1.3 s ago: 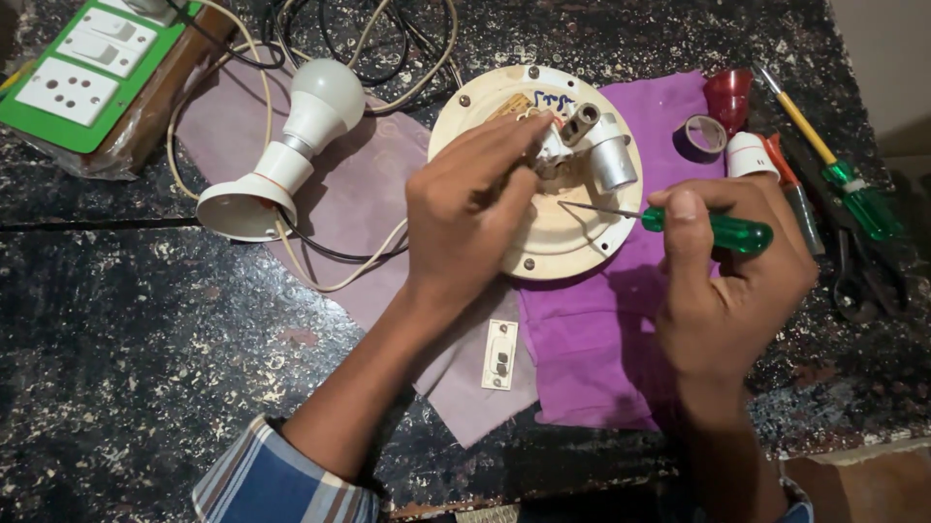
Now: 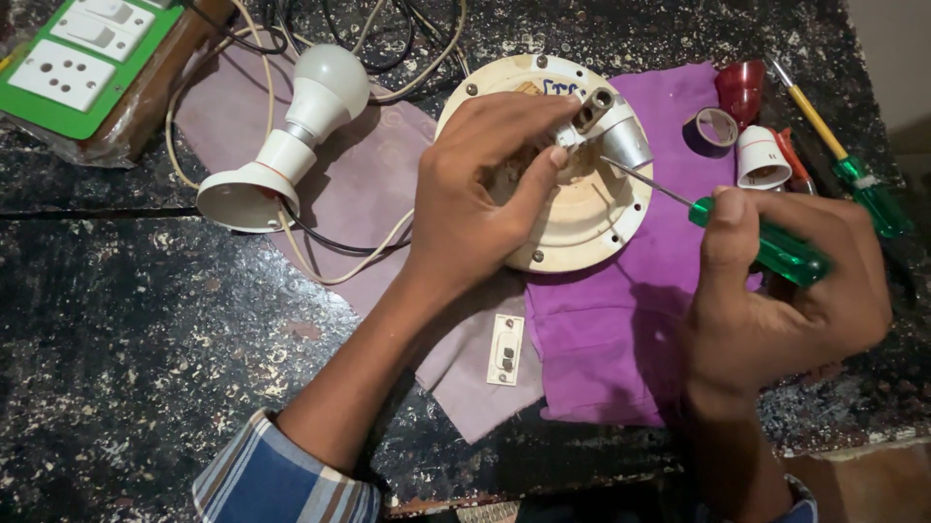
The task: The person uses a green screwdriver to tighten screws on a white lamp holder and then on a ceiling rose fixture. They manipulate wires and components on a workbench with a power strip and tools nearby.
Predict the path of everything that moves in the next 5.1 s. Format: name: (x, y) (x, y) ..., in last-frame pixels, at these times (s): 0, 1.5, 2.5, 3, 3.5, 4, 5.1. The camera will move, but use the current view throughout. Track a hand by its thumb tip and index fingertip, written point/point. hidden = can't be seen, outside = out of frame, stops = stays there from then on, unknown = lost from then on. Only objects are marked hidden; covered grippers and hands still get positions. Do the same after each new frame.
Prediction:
green-handled screwdriver: (713, 215) (630, 273) (612, 230) (604, 210) (595, 244) (741, 207) (721, 255)
round cream ceiling fixture with metal shaft and wires: (541, 163) (544, 163) (522, 157) (539, 166) (544, 164) (561, 166) (577, 191)
left hand: (557, 159)/(569, 104) (565, 168)/(561, 128) (635, 215)/(654, 201) (575, 150)/(596, 121) (503, 103)/(527, 81) (514, 105)/(531, 92) (558, 165)/(537, 123)
right hand: (737, 206)/(732, 213) (614, 264)/(636, 260) (579, 226)/(592, 206) (579, 228)/(574, 192) (578, 251)/(548, 238) (721, 199)/(707, 173) (720, 464)/(712, 454)

